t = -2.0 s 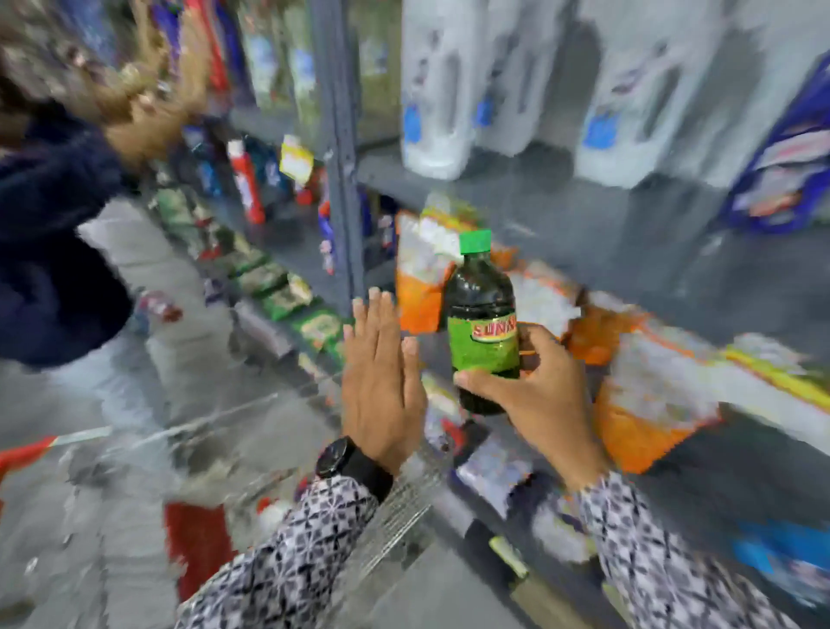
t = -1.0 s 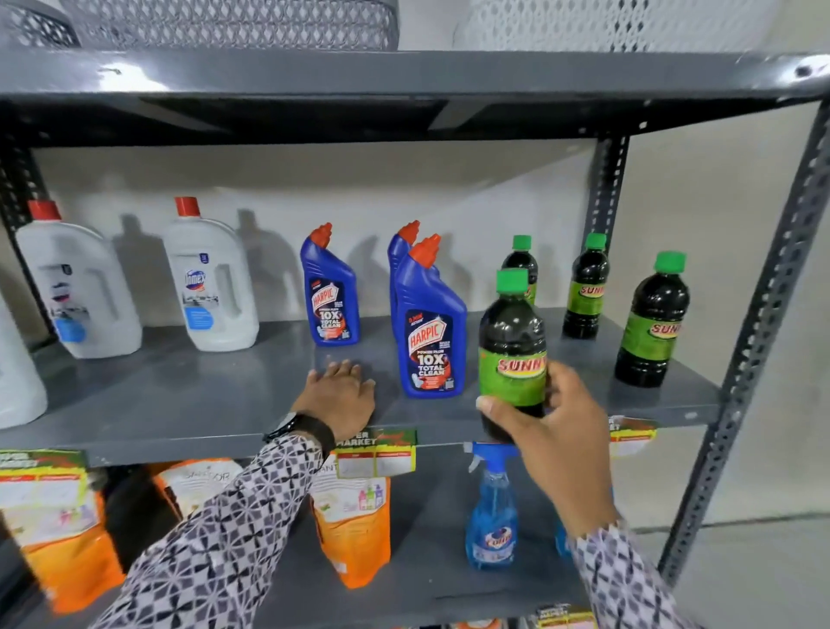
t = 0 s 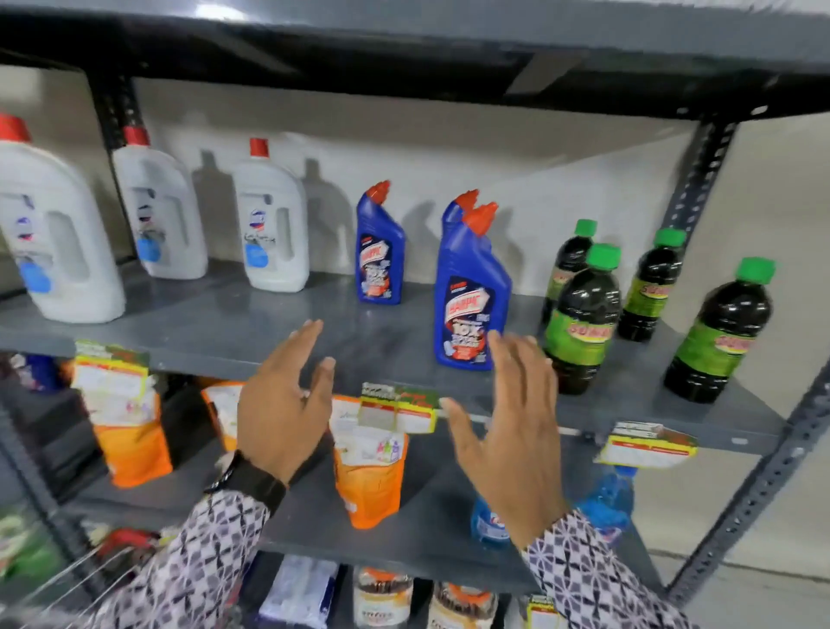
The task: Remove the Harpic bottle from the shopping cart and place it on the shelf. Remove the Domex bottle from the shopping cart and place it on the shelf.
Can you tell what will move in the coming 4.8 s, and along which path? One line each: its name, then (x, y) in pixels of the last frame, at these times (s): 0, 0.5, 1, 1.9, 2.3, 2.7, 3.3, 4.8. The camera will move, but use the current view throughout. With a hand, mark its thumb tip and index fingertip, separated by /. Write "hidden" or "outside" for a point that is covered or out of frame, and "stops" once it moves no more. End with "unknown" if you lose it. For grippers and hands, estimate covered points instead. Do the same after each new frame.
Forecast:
blue Harpic bottle with red cap: outside outside outside (70, 574) (326, 374) (354, 333) (335, 275) hidden
left hand: (328, 363)/(319, 324) outside outside (44, 622)/(63, 580) (285, 423)/(299, 368) (323, 362)/(329, 323) (313, 295)/(317, 268) outside
right hand: (449, 394)/(497, 334) outside/(89, 586) outside (78, 623)/(108, 584) (336, 458)/(355, 395) (369, 385)/(374, 350) (340, 309)/(363, 276) outside

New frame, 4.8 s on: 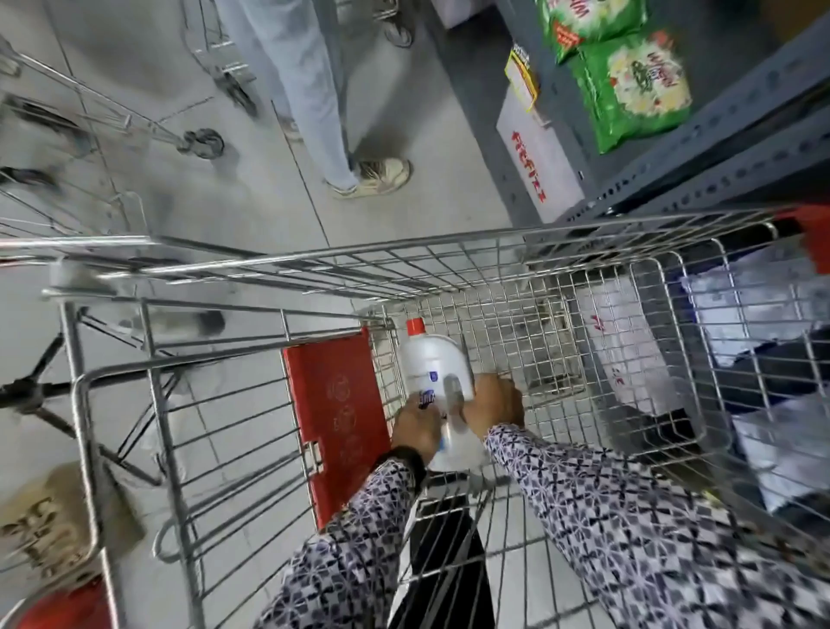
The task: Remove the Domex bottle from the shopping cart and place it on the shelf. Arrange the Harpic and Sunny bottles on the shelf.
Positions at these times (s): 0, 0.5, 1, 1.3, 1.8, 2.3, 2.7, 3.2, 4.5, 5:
white Domex bottle with red cap: (440, 396) (474, 427) hidden hidden hidden hidden hidden hidden hidden hidden
left hand: (434, 410)/(428, 400) (450, 406)/(460, 435) unknown
right hand: (458, 401)/(472, 407) (503, 425)/(524, 439) unknown

